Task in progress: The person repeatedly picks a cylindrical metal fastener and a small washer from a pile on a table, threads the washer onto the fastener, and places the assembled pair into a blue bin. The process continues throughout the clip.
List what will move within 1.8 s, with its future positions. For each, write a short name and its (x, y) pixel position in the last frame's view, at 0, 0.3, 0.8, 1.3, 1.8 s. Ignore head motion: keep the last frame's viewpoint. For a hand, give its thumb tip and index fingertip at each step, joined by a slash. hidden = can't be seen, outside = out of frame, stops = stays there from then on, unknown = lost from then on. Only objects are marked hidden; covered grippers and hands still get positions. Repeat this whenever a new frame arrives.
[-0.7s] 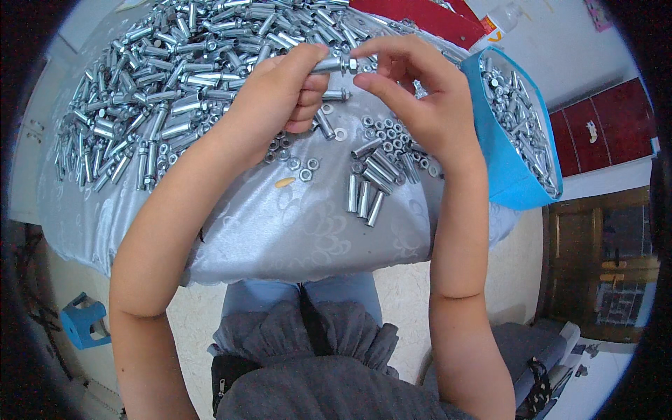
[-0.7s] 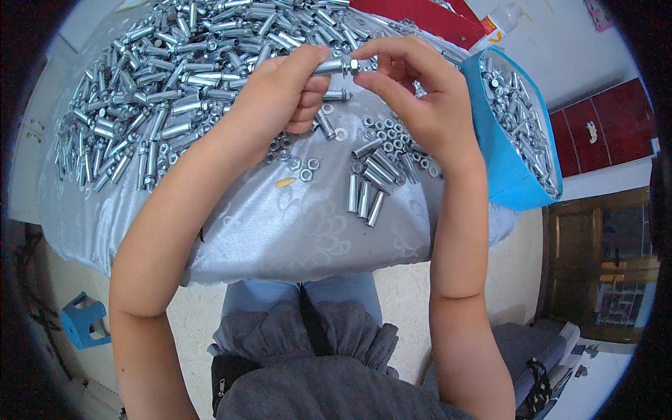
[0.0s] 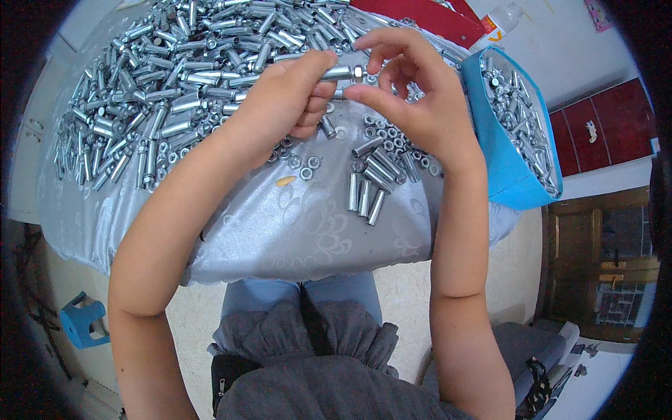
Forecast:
silver sleeve anchor bolt: (336, 73) (337, 75) (345, 73) (336, 63) (341, 124)
left hand: (336, 53)/(302, 89) (339, 55)/(324, 96) (348, 62)/(343, 96) (354, 81)/(325, 73) (352, 130)/(344, 119)
right hand: (358, 86)/(364, 59) (350, 86)/(362, 74) (357, 75)/(371, 91) (374, 53)/(369, 104) (430, 24)/(421, 52)

